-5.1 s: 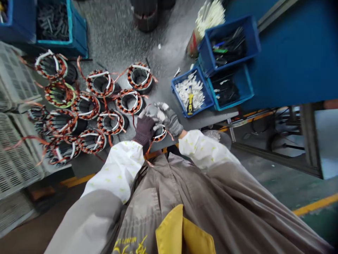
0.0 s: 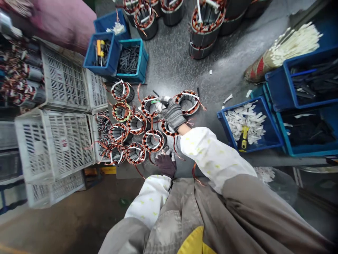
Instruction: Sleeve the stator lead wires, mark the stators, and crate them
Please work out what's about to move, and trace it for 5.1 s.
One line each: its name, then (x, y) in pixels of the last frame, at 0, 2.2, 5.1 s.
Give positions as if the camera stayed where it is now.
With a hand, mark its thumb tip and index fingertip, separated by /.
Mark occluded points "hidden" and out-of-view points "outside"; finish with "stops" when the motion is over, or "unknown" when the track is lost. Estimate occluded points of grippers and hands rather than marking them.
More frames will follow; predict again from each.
green marker pen: (156, 102) (138, 126) (116, 155)
left hand: (171, 158)/(168, 153) (107, 174)/(110, 176) (120, 163)/(120, 163)
right hand: (152, 103)/(153, 102) (135, 126)/(138, 125) (117, 156)/(120, 153)

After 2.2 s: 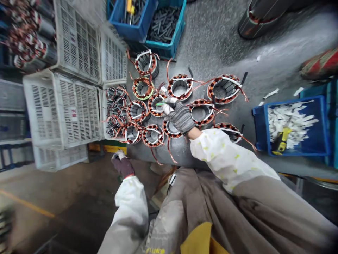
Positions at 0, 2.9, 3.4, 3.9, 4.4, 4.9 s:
green marker pen: (163, 104) (132, 132) (156, 139) (155, 134) (201, 160) outside
left hand: (118, 150)/(120, 152) (130, 142)/(129, 142) unknown
right hand: (160, 103)/(163, 103) (133, 133)/(136, 131) (157, 140)/(157, 138) (157, 133)/(160, 132) (211, 156)/(214, 156) outside

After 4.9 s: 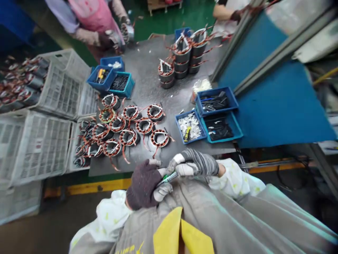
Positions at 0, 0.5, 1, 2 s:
green marker pen: (169, 177) (182, 156) hidden hidden
right hand: (173, 171)/(172, 174) (200, 158)/(188, 154) (210, 109)/(210, 105) (112, 156)/(116, 148)

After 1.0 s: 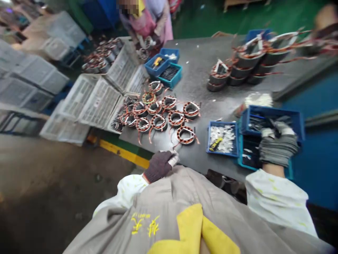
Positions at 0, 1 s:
left hand: (174, 158)/(174, 157) (103, 161)/(106, 159)
right hand: (254, 125)/(255, 121) (137, 131)/(142, 126)

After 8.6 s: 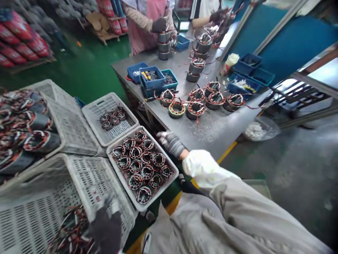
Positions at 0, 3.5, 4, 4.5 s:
copper-wound stator: (195, 110) (58, 221) hidden hidden
left hand: (122, 197)/(122, 187) (74, 220)/(72, 218) unknown

